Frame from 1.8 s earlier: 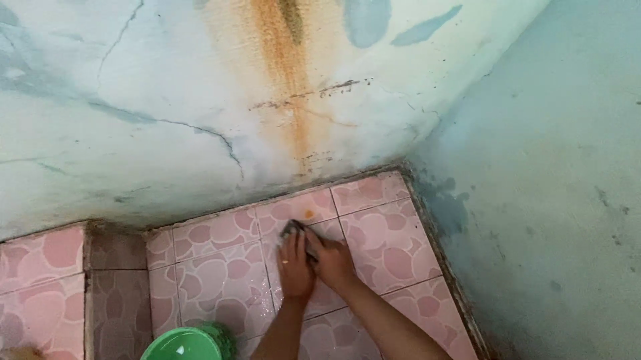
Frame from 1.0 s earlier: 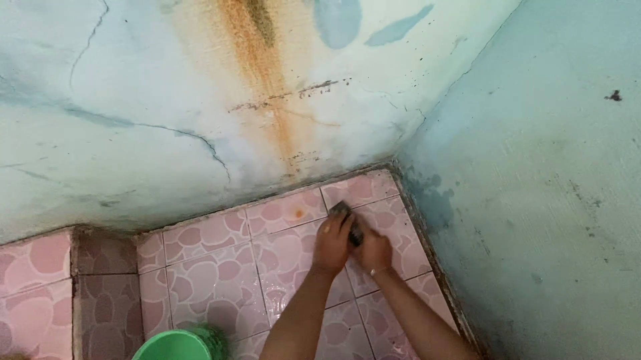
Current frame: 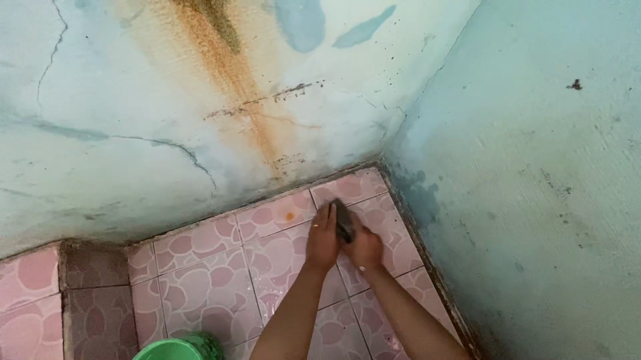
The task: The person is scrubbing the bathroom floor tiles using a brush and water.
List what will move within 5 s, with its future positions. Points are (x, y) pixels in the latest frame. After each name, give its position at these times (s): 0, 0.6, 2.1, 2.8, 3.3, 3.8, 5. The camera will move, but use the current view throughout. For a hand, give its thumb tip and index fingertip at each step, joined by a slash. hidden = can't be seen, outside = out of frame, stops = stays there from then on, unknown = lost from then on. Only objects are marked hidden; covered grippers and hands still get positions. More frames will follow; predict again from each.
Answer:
dark scrub brush: (343, 220) (388, 187) (363, 181) (332, 220) (394, 203) (351, 191) (389, 209)
left hand: (331, 233)/(333, 205) (309, 225)/(311, 197) (330, 225)/(329, 196) (332, 231)/(323, 206) (341, 233)/(343, 204) (330, 234)/(331, 206) (323, 243)/(328, 213)
right hand: (339, 238)/(352, 211) (379, 210)/(404, 186) (360, 202)/(371, 169) (339, 235)/(337, 207) (387, 218)/(402, 188) (352, 212)/(361, 181) (381, 228)/(399, 198)

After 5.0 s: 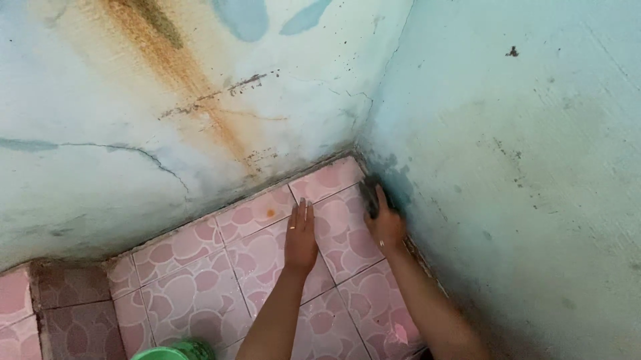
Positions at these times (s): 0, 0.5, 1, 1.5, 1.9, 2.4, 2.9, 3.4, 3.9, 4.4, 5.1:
dark scrub brush: (371, 196) (317, 202) (354, 212) (312, 189) (281, 248) (297, 239) (251, 241) (260, 273) (290, 254) (227, 266) (300, 265)
left hand: (306, 234)/(309, 204) (309, 236)/(310, 208) (323, 233)/(329, 204) (274, 244)/(272, 216) (267, 257)/(270, 237) (282, 249)/(288, 229) (237, 253)/(239, 233) (246, 288)/(246, 267) (275, 267)/(276, 250) (213, 274)/(218, 266) (295, 274)/(293, 269)
right hand: (364, 215)/(379, 184) (325, 223)/(325, 192) (355, 230)/(367, 200) (315, 208)/(320, 176) (288, 263)/(280, 239) (304, 249)/(295, 230) (264, 251)/(249, 233) (274, 283)/(258, 263) (299, 264)/(289, 246) (234, 280)/(223, 259) (303, 281)/(290, 262)

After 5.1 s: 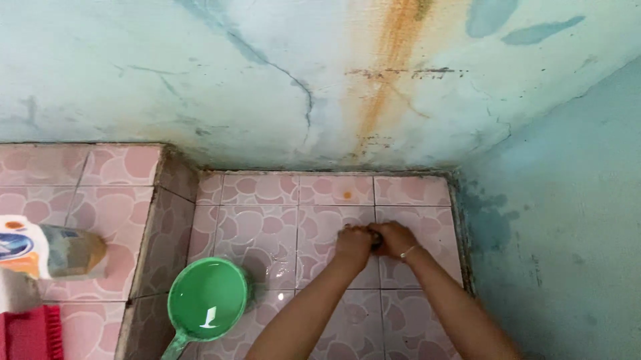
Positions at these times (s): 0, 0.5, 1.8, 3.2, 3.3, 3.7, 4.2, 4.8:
dark scrub brush: (374, 238) (367, 204) (345, 196) (375, 183) (345, 189) (405, 179) (350, 187) (329, 223)
left hand: (365, 244)/(363, 240) (355, 205)/(357, 194) (331, 201)/(335, 189) (343, 208)/(349, 182) (340, 207)/(338, 181) (333, 209)/(339, 186) (327, 213)/(332, 188) (318, 225)/(319, 200)
right hand: (373, 254)/(365, 231) (366, 215)/(366, 195) (344, 206)/(345, 178) (377, 206)/(388, 181) (358, 206)/(358, 183) (399, 201)/(419, 173) (353, 212)/(359, 181) (331, 237)/(329, 212)

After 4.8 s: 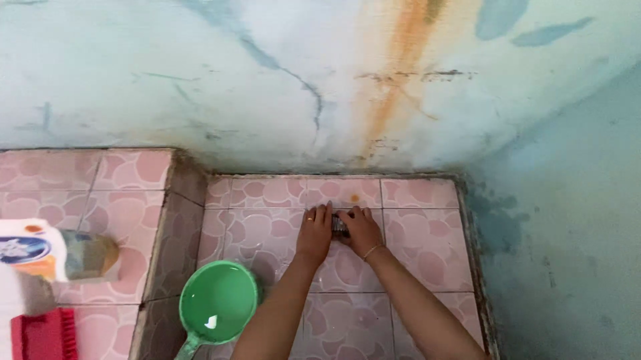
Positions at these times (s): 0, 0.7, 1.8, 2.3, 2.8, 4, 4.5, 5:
dark scrub brush: (339, 225) (298, 226) (350, 233) (345, 235) (435, 212) (422, 212) (434, 210) (440, 203)
left hand: (327, 227)/(327, 203) (294, 219)/(284, 202) (338, 232)/(339, 217) (335, 229)/(333, 218) (425, 224)/(440, 204) (410, 238)/(425, 213) (423, 234)/(438, 211) (429, 226)/(443, 203)
right hand: (340, 239)/(337, 214) (299, 234)/(296, 218) (349, 247)/(352, 222) (344, 248)/(346, 226) (433, 235)/(451, 219) (421, 237)/(440, 220) (431, 236)/(451, 220) (439, 224)/(462, 199)

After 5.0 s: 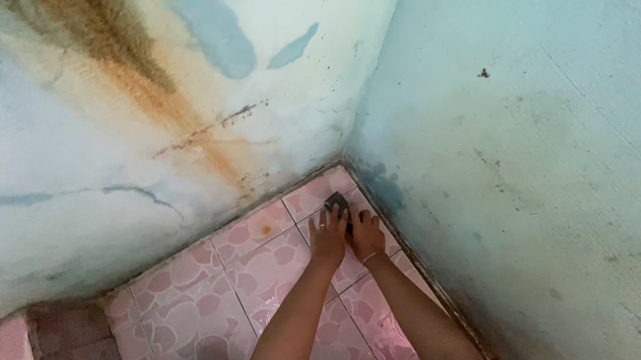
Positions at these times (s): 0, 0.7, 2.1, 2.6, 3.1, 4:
dark scrub brush: (340, 211) (368, 202) (379, 218) (352, 178) (354, 174) (366, 191)
left hand: (339, 236)/(343, 209) (334, 226)/(346, 196) (370, 244)/(375, 216) (349, 211)/(347, 181) (347, 218)/(345, 183) (361, 219)/(356, 196)
right hand: (346, 231)/(355, 201) (382, 226)/(370, 197) (394, 240)/(382, 218) (363, 201)/(352, 176) (358, 199)/(347, 169) (374, 212)/(362, 186)

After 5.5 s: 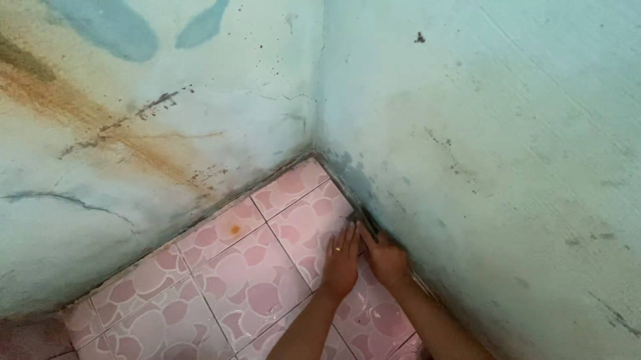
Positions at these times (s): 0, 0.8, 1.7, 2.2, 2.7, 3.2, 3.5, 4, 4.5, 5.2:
dark scrub brush: (363, 224) (322, 172) (355, 213) (331, 174) (317, 163) (286, 227) (322, 193) (264, 252) (331, 185) (316, 191)
left hand: (352, 255)/(355, 230) (321, 207)/(313, 179) (355, 250)/(346, 220) (329, 208)/(322, 183) (309, 198)/(308, 169) (288, 244)/(285, 225) (270, 256)/(270, 229) (257, 277)/(249, 247) (269, 253)/(265, 222) (258, 254)/(252, 222)
right hand: (369, 247)/(358, 222) (325, 193)/(317, 169) (359, 229)/(352, 211) (335, 196)/(325, 172) (321, 181)/(312, 156) (293, 247)/(283, 215) (321, 216)/(330, 177) (274, 272)/(263, 233) (329, 207)/(345, 171) (317, 212)/(327, 175)

